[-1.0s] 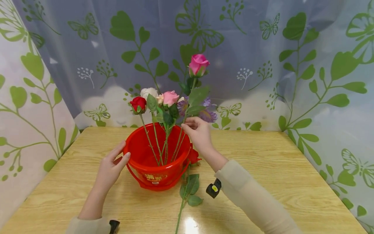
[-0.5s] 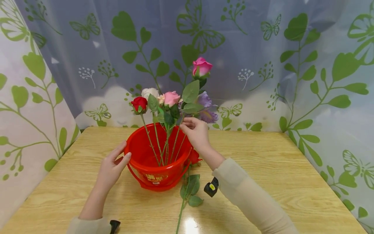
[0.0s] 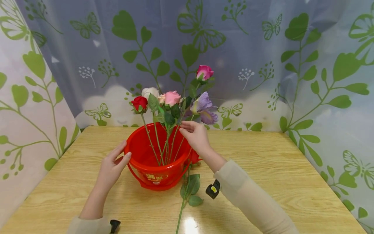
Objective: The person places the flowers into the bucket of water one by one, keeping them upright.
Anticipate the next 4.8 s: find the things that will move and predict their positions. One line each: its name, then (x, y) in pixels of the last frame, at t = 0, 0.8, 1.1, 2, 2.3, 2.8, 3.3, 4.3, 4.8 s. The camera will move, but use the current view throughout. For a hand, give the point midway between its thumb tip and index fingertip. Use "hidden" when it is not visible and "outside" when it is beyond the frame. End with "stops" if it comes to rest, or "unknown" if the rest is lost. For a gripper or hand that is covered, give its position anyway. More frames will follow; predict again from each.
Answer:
right hand: (181, 125) (192, 135) (198, 139) (201, 157) (199, 168) (194, 190) (189, 200) (181, 200) (184, 199)

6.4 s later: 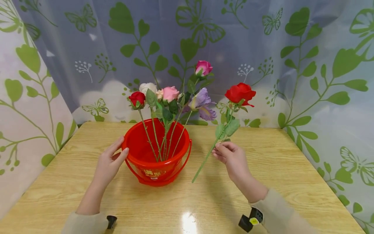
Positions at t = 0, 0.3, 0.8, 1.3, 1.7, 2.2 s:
large red rose: (224, 129) (216, 112) (189, 103) (167, 113) (160, 117) hidden
right hand: (214, 144) (205, 127) (182, 120) (167, 132) (163, 138) unknown

